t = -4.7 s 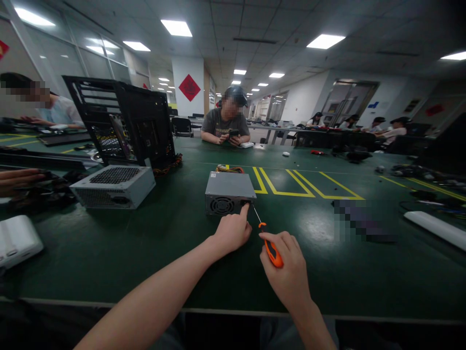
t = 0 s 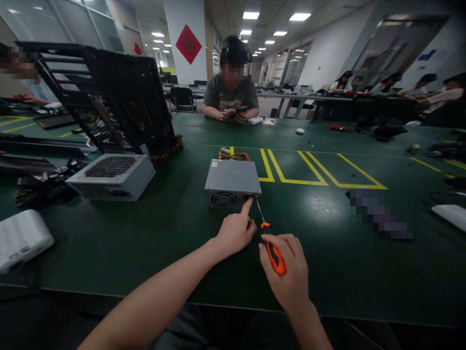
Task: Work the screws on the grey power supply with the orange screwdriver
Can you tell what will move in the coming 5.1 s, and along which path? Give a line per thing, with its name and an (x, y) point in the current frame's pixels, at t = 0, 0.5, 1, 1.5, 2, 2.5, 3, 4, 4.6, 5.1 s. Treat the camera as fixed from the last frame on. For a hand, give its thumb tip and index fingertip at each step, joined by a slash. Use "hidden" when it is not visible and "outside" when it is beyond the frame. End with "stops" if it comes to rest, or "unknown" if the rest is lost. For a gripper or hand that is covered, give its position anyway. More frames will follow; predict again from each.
right hand: (253, 255)/(251, 244) (253, 254)/(251, 240) (252, 251)/(252, 239) (253, 252)/(253, 239) (253, 254)/(258, 238) (256, 252)/(259, 237) (259, 251)/(259, 238) (251, 253)/(254, 236) stops

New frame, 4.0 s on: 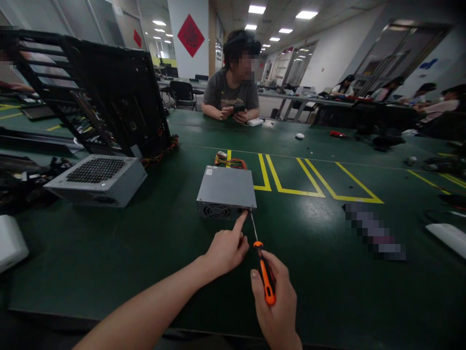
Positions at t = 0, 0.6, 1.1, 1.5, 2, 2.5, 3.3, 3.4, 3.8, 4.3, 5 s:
orange and black screwdriver: (263, 264) (261, 264) (260, 264) (260, 265) (259, 265) (260, 264) (265, 268) (268, 269) (273, 271) (269, 270) (263, 266)
right hand: (241, 280)/(246, 261) (244, 281)/(249, 261) (241, 283)/(246, 263) (240, 280)/(242, 261) (242, 280)/(240, 264) (241, 281)/(241, 264) (246, 281)/(243, 267) (247, 282)/(244, 265) (251, 281)/(253, 263) (245, 284)/(246, 262) (241, 283)/(243, 262)

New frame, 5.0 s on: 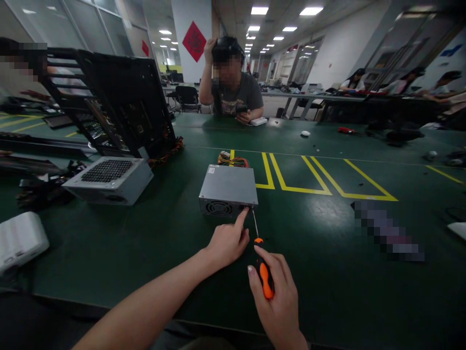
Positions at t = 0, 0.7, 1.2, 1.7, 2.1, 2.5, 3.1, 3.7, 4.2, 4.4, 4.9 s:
orange and black screwdriver: (263, 262) (266, 273) (264, 275) (266, 275) (283, 280) (289, 281) (276, 275) (272, 279) stops
left hand: (234, 239)/(234, 215) (230, 246)/(231, 217) stops
right hand: (241, 278)/(242, 257) (244, 287)/(246, 272) (241, 290)/(248, 269) (245, 291)/(250, 269) (256, 284)/(266, 268) (260, 281)/(261, 278) (253, 284)/(253, 273) (247, 288)/(249, 276) (249, 289)/(251, 276) (244, 290)/(241, 279) (244, 290)/(246, 275)

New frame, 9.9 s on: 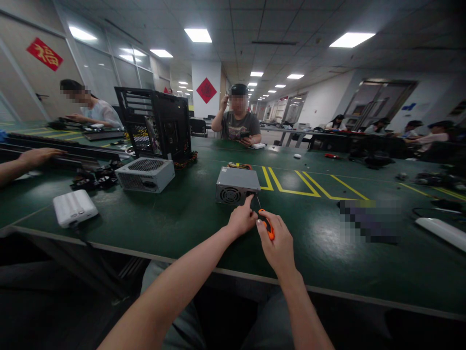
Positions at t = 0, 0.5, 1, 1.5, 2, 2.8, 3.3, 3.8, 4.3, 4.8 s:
orange and black screwdriver: (266, 222) (263, 221) (268, 219) (272, 216) (270, 216) (271, 215) (270, 209) (271, 209) (269, 211) (269, 213)
right hand: (248, 230)/(247, 222) (244, 232)/(244, 226) (250, 230)/(250, 225) (257, 227)/(263, 222) (255, 229)/(255, 220) (254, 229)/(255, 219) (252, 219)/(254, 210) (256, 223)/(258, 213) (251, 224)/(254, 215) (251, 225)/(257, 215)

